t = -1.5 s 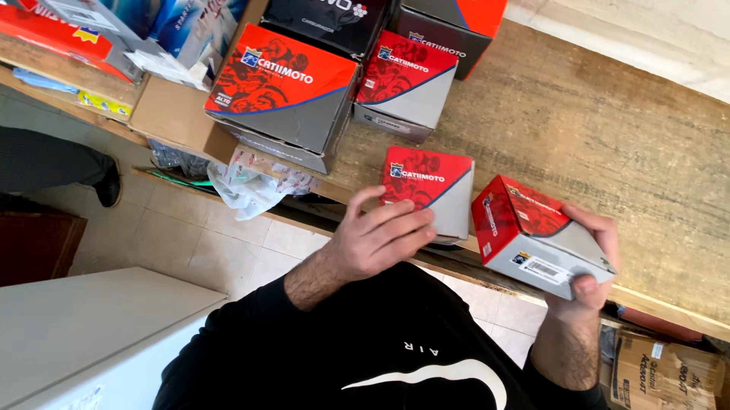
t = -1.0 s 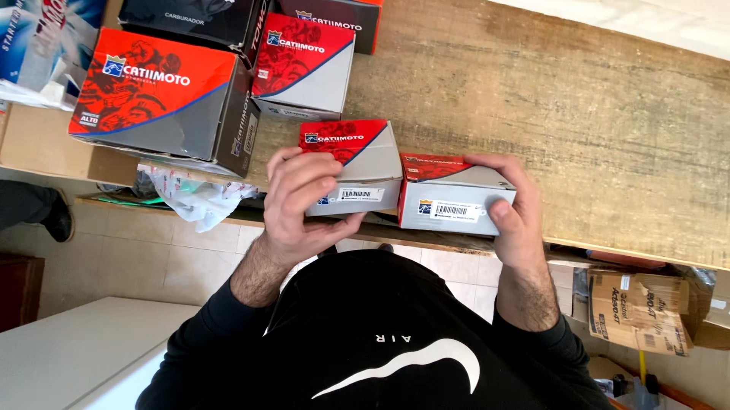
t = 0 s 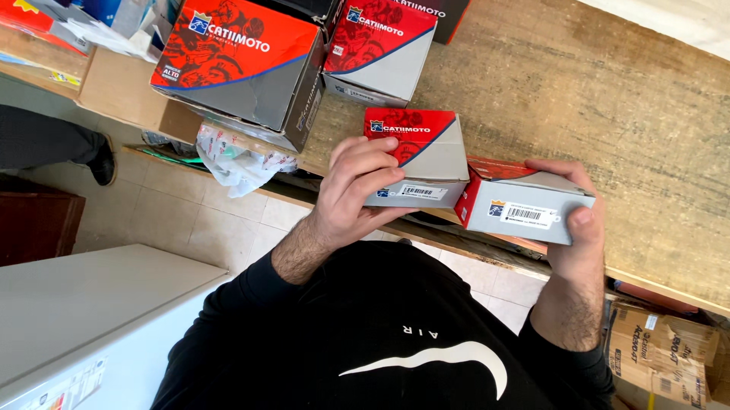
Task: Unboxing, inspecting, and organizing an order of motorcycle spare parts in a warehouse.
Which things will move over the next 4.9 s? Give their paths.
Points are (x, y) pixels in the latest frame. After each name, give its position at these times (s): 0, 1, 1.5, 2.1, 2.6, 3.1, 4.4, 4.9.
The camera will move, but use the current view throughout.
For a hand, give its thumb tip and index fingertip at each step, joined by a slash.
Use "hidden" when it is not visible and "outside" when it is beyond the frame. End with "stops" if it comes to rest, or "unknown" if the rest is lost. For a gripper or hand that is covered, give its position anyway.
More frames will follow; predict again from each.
small red and grey Catiimoto box: (416, 156) (414, 157) (413, 159) (375, 138) (352, 132) (351, 142) hidden hidden
small red and grey Catiimoto box: (522, 200) (521, 199) (521, 199) (498, 189) (474, 105) (468, 80) hidden hidden
left hand: (419, 205)/(397, 171) (422, 204)/(401, 171) (415, 206)/(400, 177) (422, 201)/(422, 185) (395, 178)/(400, 177) (396, 194)/(397, 184) outside outside
right hand: (579, 213)/(531, 168) (582, 213)/(527, 163) (577, 212)/(527, 163) (523, 238)/(537, 161) (467, 167)/(504, 97) (461, 145)/(486, 88) outside outside

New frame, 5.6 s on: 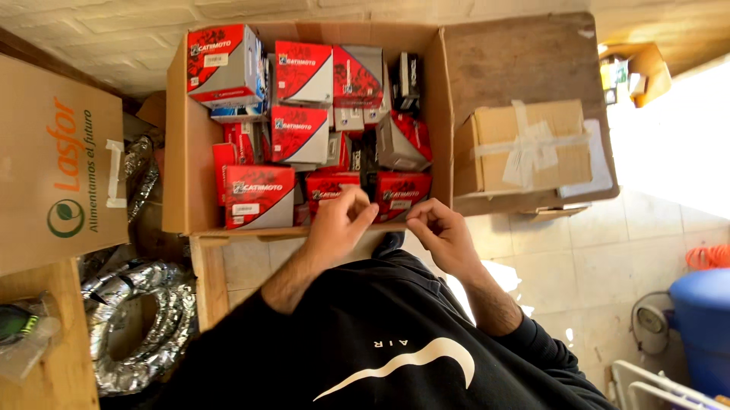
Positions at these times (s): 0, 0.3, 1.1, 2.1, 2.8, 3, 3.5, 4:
red and grey Catiimoto stator box: (404, 141) (407, 145) (419, 175) (514, 255) (592, 228) (582, 213) (524, 191) (528, 158)
stator coil with cable and connector: hidden hidden hidden hidden hidden hidden (516, 186) (533, 155)
left hand: (379, 208)/(371, 213) (408, 141)/(377, 137) (379, 159)/(387, 157) (514, 267)/(497, 225) (565, 216)/(536, 191) (559, 188)/(524, 157) (508, 198)/(532, 144) (506, 162)/(515, 124)
right hand: (404, 228)/(402, 225) (437, 178)/(438, 214) (424, 188)/(434, 141) (549, 272)/(524, 210) (622, 212)/(563, 188) (607, 178)/(553, 195) (519, 196)/(538, 151) (568, 153)/(565, 114)

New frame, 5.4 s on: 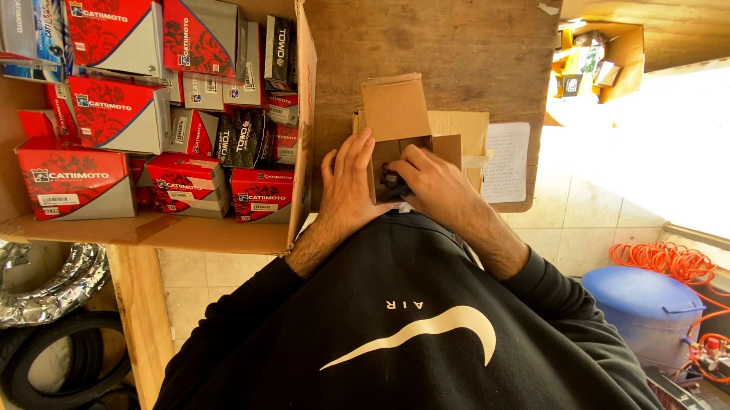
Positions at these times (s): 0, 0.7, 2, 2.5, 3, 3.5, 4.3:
stator coil with cable and connector: (395, 180) (435, 174) (428, 235) (427, 236) (447, 197) (444, 192) (459, 205)
left hand: (396, 200)/(375, 138) (417, 196)/(397, 192) (410, 210)/(408, 206) (400, 238)/(400, 228) (435, 206)/(428, 174) (423, 201)/(423, 179) (427, 224)/(432, 192)
right hand: (410, 195)/(399, 164) (442, 173)/(440, 149) (429, 225)/(414, 207) (426, 226)/(409, 205) (441, 197)/(443, 165) (429, 192)/(433, 161) (456, 195)/(437, 173)

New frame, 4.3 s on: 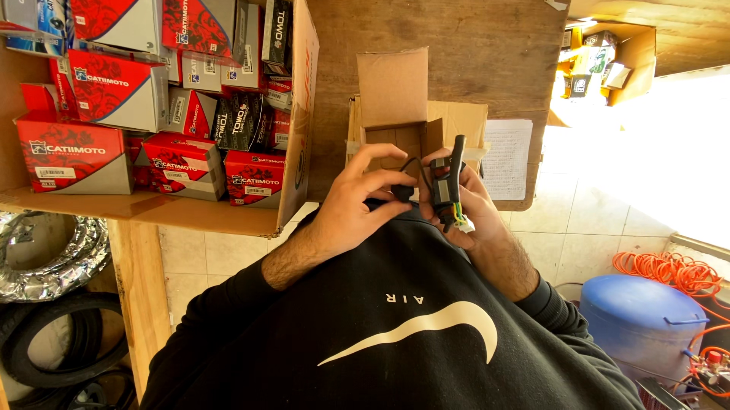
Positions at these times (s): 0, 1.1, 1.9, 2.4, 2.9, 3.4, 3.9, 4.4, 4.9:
stator coil with cable and connector: (444, 190) (447, 188) (441, 182) (445, 182) (450, 180) (453, 179) (450, 180) (444, 187) (453, 175)
left hand: (411, 209)/(417, 176) (423, 211)/(423, 182) (406, 180)/(406, 175) (420, 203)/(422, 177) (422, 191)/(421, 177) (421, 196)/(429, 176) (422, 196)/(429, 179) (426, 213)/(429, 193) (432, 198)/(431, 170)
right hand: (444, 183)/(426, 160) (457, 176)/(435, 160) (445, 173)/(418, 161) (458, 176)/(422, 161) (465, 168)/(429, 163) (471, 172)/(427, 164) (470, 188)/(423, 173) (450, 181)/(420, 188) (442, 176)/(424, 168)

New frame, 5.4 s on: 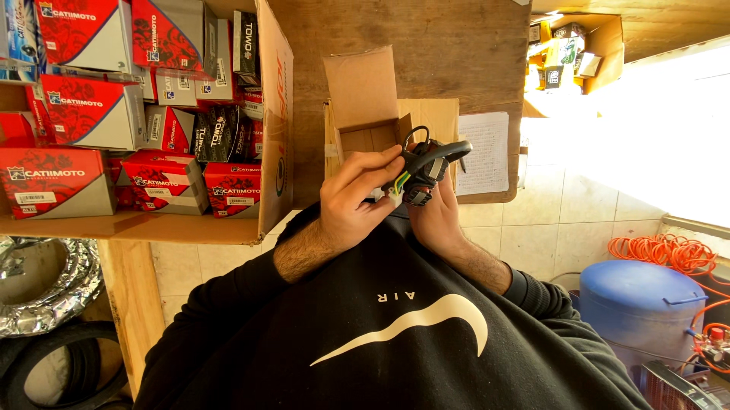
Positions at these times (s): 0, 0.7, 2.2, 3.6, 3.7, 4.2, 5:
stator coil with cable and connector: (423, 172) (418, 180) (381, 207) (372, 198) (362, 191) (353, 180) (389, 192)
left hand: (398, 178)/(403, 160) (385, 187)/(386, 185) (373, 206)/(356, 174) (369, 204)/(369, 173) (365, 202)/(366, 174) (350, 179)/(348, 155) (408, 199)/(392, 155)
right hand: (429, 167)/(419, 155) (429, 166)/(411, 147) (397, 192)/(375, 169) (398, 206)/(391, 161) (397, 220)/(394, 160) (411, 187)/(431, 145) (375, 211)/(409, 135)

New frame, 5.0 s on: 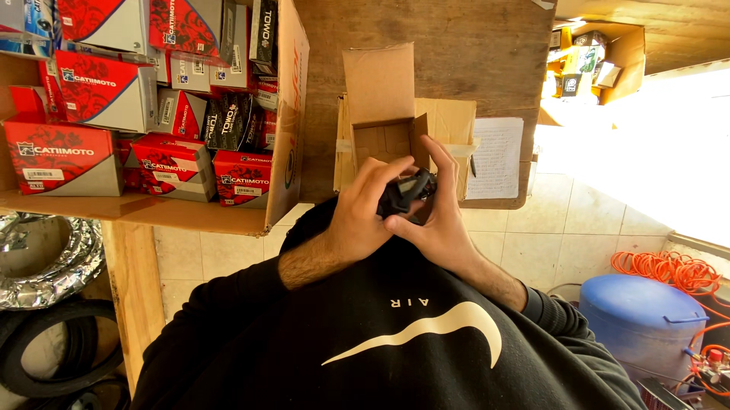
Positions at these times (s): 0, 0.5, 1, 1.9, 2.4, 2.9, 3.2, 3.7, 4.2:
red and grey Catiimoto stator box: (386, 145) (382, 148) (389, 152) (391, 151) (390, 153) (390, 154) (381, 153) (386, 188) (399, 270)
stator coil with cable and connector: (404, 195) (389, 159) (380, 159) (397, 151) hidden hidden hidden hidden hidden
left hand: (422, 203)/(411, 158) (373, 174)/(340, 123) (350, 173)/(342, 123) (381, 171)/(376, 133) (366, 163)/(377, 149) (378, 195)/(373, 144) (369, 189)/(366, 152) (364, 211)/(350, 170) (393, 291)/(365, 253)
right hand: (389, 213)/(428, 138) (371, 178)/(380, 123) (370, 188)/(375, 134) (436, 150)/(451, 122) (409, 194)/(432, 147) (402, 198)/(408, 170) (398, 185)/(415, 153) (374, 225)/(435, 151) (402, 283)/(410, 240)

